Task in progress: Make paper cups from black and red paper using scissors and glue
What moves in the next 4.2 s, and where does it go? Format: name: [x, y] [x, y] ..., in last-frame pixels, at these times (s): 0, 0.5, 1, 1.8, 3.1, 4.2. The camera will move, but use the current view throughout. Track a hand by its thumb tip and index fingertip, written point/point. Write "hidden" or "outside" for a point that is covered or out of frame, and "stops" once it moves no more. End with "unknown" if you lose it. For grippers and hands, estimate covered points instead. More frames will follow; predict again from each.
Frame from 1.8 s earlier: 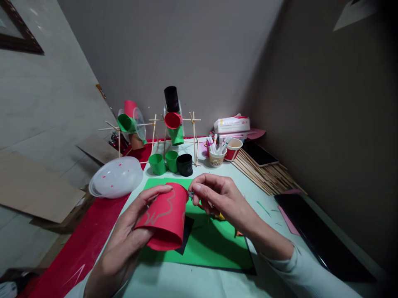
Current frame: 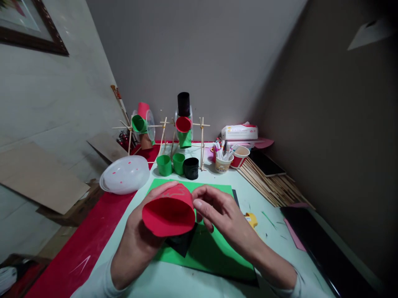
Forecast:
red paper cup: [169, 211] [186, 225] [192, 239] [179, 238] [165, 226] [172, 224]
yellow hot glue gun: [250, 221] [250, 221] [250, 221] [250, 221] [258, 197] [217, 227]
left hand: [180, 214]/[175, 184] [177, 215]/[178, 189] [193, 209]/[203, 194] [189, 207]/[195, 190] [182, 197]/[184, 192] [184, 203]/[185, 195]
right hand: [190, 198]/[193, 205] [203, 227]/[187, 202] [211, 241]/[194, 213] [199, 266]/[183, 249] [259, 221]/[248, 213] [222, 247]/[215, 227]

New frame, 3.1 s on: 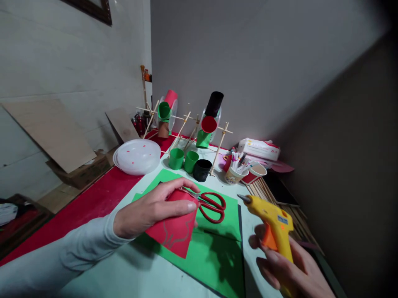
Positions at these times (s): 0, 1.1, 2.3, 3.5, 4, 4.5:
yellow hot glue gun: [274, 225] [228, 243] [229, 246] hidden hidden hidden
left hand: [201, 201]/[199, 194] [196, 206]/[197, 197] [195, 208]/[199, 203] [200, 199]/[198, 201] [200, 197]/[198, 198] [198, 196]/[200, 194]
right hand: [268, 249]/[254, 236] [226, 264]/[220, 239] [226, 262]/[218, 240] unknown

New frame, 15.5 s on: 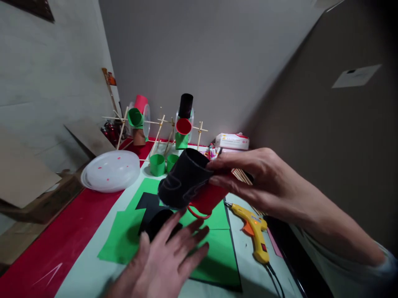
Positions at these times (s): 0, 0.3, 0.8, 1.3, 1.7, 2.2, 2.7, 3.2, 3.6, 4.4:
red paper cup: [208, 197] [189, 208] [189, 236] [185, 235] [190, 220] [192, 217] [192, 210] [233, 243] [229, 258] [233, 253]
black paper cup: [184, 178] [152, 238] [148, 243] [148, 240] [149, 242] [153, 236] [153, 237] [207, 222] [206, 250] [202, 244]
right hand: [212, 181]/[209, 185] [195, 248]/[186, 269] [185, 259]/[167, 213] [189, 277]/[188, 215] [200, 254]/[164, 248] [206, 244]/[176, 230] [203, 247]/[160, 231] [228, 231]/[223, 233] [225, 269]/[217, 245] [228, 273]/[245, 231]

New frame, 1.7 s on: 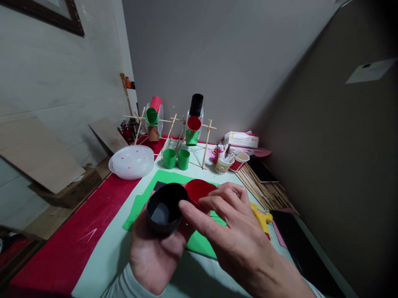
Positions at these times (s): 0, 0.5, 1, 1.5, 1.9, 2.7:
red paper cup: [199, 195] [201, 195] [201, 189] [235, 216] [232, 235] [237, 233]
black paper cup: [166, 209] [168, 208] [168, 208] [213, 200] [212, 227] [211, 225]
left hand: [156, 203]/[165, 189] [160, 203]/[171, 182] [156, 199]/[168, 181] [163, 186]/[179, 178] [208, 253]/[207, 211] [205, 245]/[217, 221]
right hand: [206, 215]/[180, 206] [212, 213]/[188, 196] [209, 215]/[177, 192] [231, 206]/[227, 208] [228, 243]/[222, 223] [232, 249]/[249, 216]

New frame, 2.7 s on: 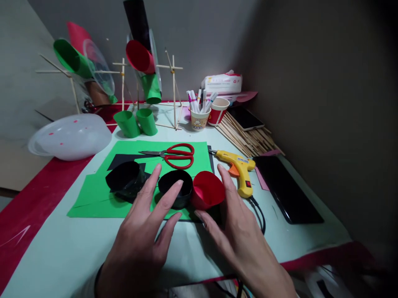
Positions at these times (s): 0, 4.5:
red paper cup: [207, 190] [176, 125]
black paper cup: [175, 189] [159, 124]
black paper cup with untrimmed square base: [126, 181] [98, 155]
left hand: [172, 211]/[181, 182] [94, 160]/[100, 164]

